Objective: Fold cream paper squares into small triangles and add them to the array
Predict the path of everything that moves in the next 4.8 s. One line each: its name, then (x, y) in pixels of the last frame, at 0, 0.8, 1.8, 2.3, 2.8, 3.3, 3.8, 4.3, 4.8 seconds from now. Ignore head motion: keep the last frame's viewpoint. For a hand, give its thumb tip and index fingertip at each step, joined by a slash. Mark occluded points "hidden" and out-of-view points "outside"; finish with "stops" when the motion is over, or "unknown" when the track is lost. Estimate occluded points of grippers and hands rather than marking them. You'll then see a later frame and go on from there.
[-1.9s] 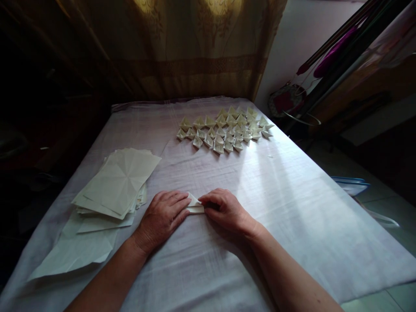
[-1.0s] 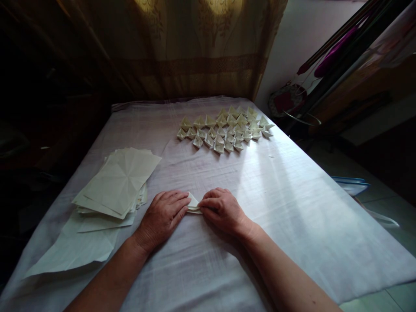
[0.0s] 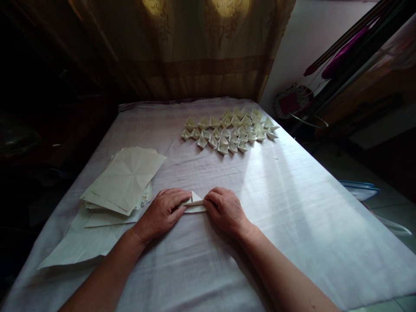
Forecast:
left hand: (186, 206)/(194, 196) (177, 207)/(192, 200) (190, 206)/(192, 205) (188, 203)/(187, 205) (184, 203)/(185, 202) (177, 206)/(184, 207) (176, 206)/(184, 206) (185, 203)/(182, 204) (173, 205)/(177, 206)

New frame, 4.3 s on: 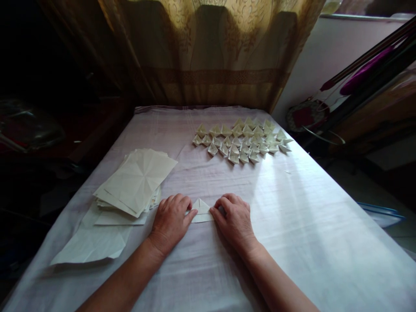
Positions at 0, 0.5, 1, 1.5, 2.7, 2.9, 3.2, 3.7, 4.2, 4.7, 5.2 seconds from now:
small folded cream paper triangle: (202, 211) (200, 212) (203, 211) (205, 212) (212, 205) (208, 204) (204, 206) (200, 210) (204, 207) stops
left hand: (193, 210)/(189, 211) (181, 210)/(184, 212) (198, 209)/(195, 204) (197, 212)/(203, 199) (208, 210)/(211, 203) (209, 215)/(209, 207) (205, 213)/(201, 211) (196, 218)/(198, 214) (194, 213)/(193, 217) (193, 209)/(191, 214) (193, 209)/(189, 215)
right hand: (213, 208)/(216, 209) (216, 207)/(216, 210) (216, 208)/(216, 211) (216, 210)/(215, 205) (216, 207)/(212, 207) (212, 210)/(208, 208) (209, 210)/(202, 202) (208, 214)/(202, 210) (217, 209)/(215, 211) (216, 205)/(217, 210) (216, 205)/(218, 210)

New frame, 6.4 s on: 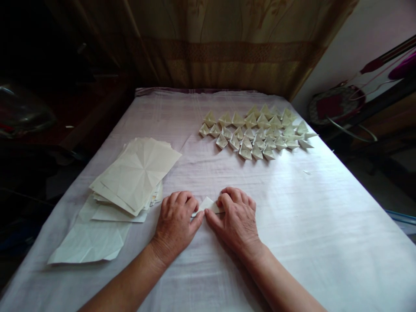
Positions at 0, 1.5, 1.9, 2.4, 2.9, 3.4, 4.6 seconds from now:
left hand: (199, 212)/(197, 211) (198, 211)/(198, 207) (198, 211)/(199, 211) (196, 209)/(199, 212) (209, 213)/(212, 209) (203, 211)/(205, 214) (202, 210)/(205, 200)
right hand: (209, 208)/(219, 208) (225, 206)/(221, 207) (223, 208)/(220, 206) (228, 207)/(225, 206) (221, 211)/(220, 212) (227, 211)/(222, 213) (222, 210)/(220, 215)

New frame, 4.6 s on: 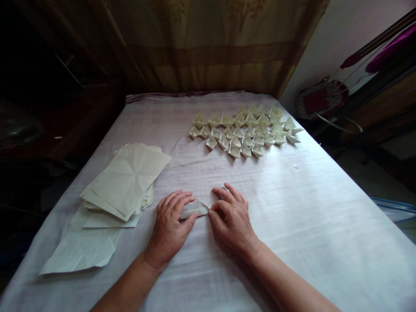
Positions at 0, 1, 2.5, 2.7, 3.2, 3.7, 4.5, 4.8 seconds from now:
small folded cream paper triangle: (196, 209) (200, 211) (201, 208) (200, 207) (202, 213) (202, 213) (202, 207) (200, 197)
left hand: (192, 211)/(195, 201) (185, 212)/(186, 215) (185, 212)/(187, 212) (185, 210)/(187, 211) (184, 212)/(190, 212) (195, 227)/(196, 213) (198, 220)/(207, 213) (195, 206)/(205, 199)
right hand: (212, 210)/(211, 215) (216, 210)/(216, 215) (217, 209)/(216, 211) (218, 205)/(215, 209) (217, 211)/(214, 213) (216, 210)/(214, 214) (216, 206)/(211, 207) (213, 192)/(210, 192)

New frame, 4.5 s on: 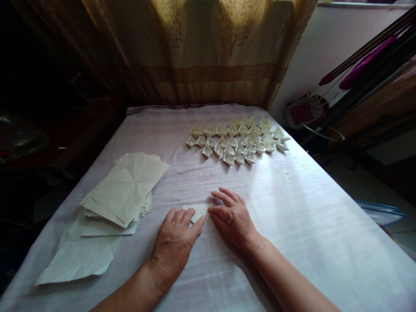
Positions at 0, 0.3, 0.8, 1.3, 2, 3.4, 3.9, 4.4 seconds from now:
small folded cream paper triangle: (199, 212) (197, 202) (199, 198) (199, 200) stops
left hand: (195, 226)/(204, 218) (192, 211)/(202, 204) (199, 217)/(204, 204) (204, 220)/(208, 203) (203, 223)/(206, 207) (191, 215)/(193, 201) (191, 208)/(190, 202) (186, 202)/(190, 201)
right hand: (213, 211)/(208, 212) (210, 197)/(207, 198) (212, 199)/(208, 200) (216, 196)/(208, 185) (211, 200)/(206, 201) (208, 205)/(198, 198) (208, 207)/(204, 199) (208, 200)/(206, 202)

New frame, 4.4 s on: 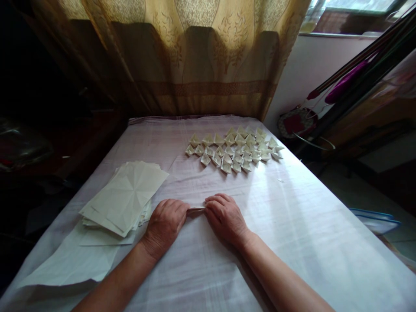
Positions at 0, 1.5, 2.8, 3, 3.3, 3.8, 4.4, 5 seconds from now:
small folded cream paper triangle: (196, 211) (199, 204) (196, 207) (196, 205) stops
left hand: (186, 211)/(190, 209) (184, 209)/(185, 207) (183, 209)/(182, 201) (185, 210)/(185, 210) (184, 208)/(181, 210) (183, 207)/(181, 210) (184, 208)/(185, 209) (186, 208)/(186, 205)
right hand: (207, 208)/(205, 210) (212, 206)/(209, 208) (209, 208)/(207, 210) (210, 207)/(208, 208) (210, 209)/(210, 209) (212, 208)/(208, 211) (212, 206)/(207, 206) (214, 201)/(209, 206)

